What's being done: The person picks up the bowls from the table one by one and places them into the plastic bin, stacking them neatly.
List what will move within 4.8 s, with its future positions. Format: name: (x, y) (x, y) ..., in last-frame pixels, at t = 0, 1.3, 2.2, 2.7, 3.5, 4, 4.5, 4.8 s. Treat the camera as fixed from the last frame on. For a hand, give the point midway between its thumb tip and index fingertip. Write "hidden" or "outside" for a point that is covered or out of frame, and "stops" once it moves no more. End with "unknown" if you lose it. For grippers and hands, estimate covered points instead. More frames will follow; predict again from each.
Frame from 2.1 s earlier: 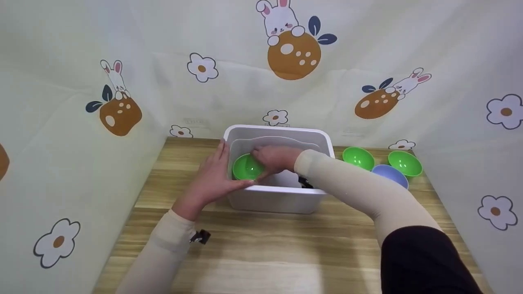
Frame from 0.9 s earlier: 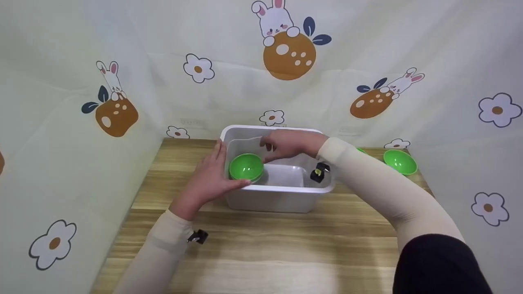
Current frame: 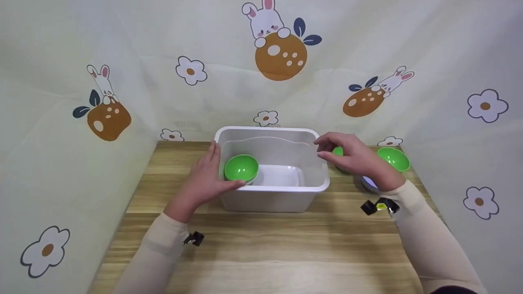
blue plastic bowl: (369, 183) (369, 183) (369, 183) (369, 183) (377, 175) (377, 176) (381, 173) (380, 170)
right hand: (312, 153) (356, 167) (381, 170) (382, 177) (376, 179) (376, 178) (381, 176) (380, 171)

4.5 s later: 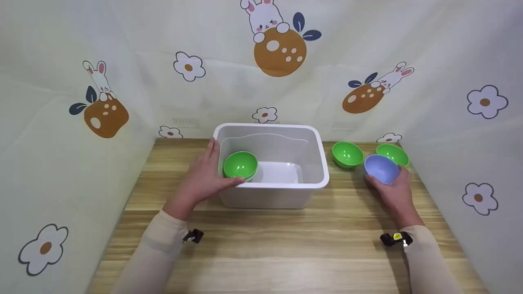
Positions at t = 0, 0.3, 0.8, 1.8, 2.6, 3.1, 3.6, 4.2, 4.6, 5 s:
blue plastic bowl: (382, 169) (380, 165) (376, 158) (366, 145) (358, 137) (350, 135) (341, 130) (330, 127) (323, 126) (317, 125)
right hand: (380, 172) (379, 168) (376, 160) (367, 147) (358, 139) (350, 135) (339, 132) (329, 128) (322, 127) (316, 126)

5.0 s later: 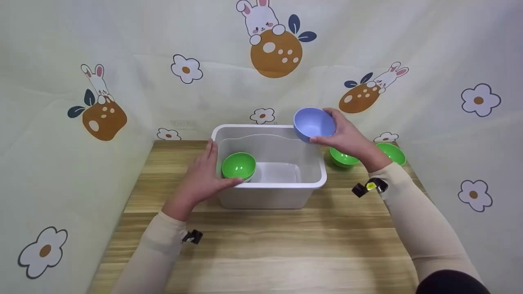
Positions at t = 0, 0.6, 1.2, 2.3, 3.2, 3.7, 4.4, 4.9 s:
blue plastic bowl: (314, 125) (300, 127) (286, 127) (258, 130) (242, 148) (237, 156) (236, 163) (237, 163)
right hand: (313, 127) (298, 128) (284, 129) (257, 132) (242, 149) (238, 158) (235, 164) (236, 166)

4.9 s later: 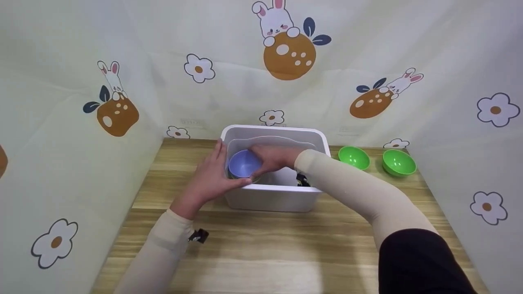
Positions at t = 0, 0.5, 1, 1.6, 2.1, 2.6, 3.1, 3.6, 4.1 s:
right hand: (244, 166) (254, 163) (286, 140) (355, 148) (384, 160) (400, 166) (405, 166) (403, 165) (399, 163)

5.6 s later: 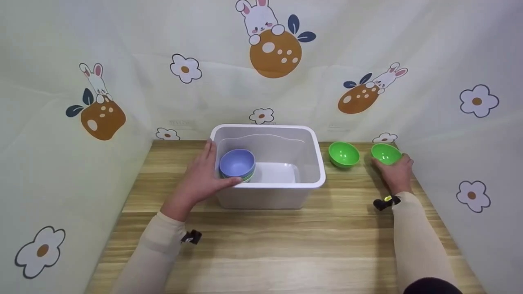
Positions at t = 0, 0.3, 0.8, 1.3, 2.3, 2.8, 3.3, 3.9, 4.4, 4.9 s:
green plastic bowl: (387, 155) (386, 154) (383, 152) (378, 150) (366, 144) (359, 140) (353, 138) (342, 136) (332, 135) (321, 135)
right hand: (385, 159) (384, 157) (380, 154) (376, 153) (364, 146) (358, 143) (351, 140) (340, 138) (330, 137) (319, 137)

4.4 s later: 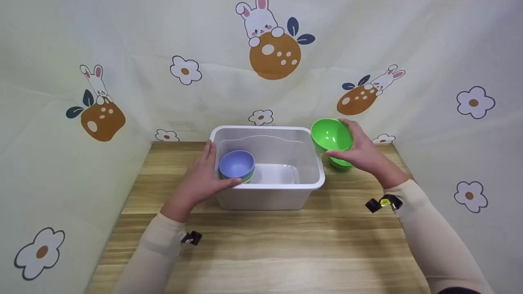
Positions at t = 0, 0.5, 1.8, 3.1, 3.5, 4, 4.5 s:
green plastic bowl: (332, 136) (321, 136) (294, 137) (271, 139) (264, 139) (256, 139) (251, 137)
right hand: (329, 138) (318, 139) (293, 140) (270, 142) (262, 142) (254, 142) (250, 140)

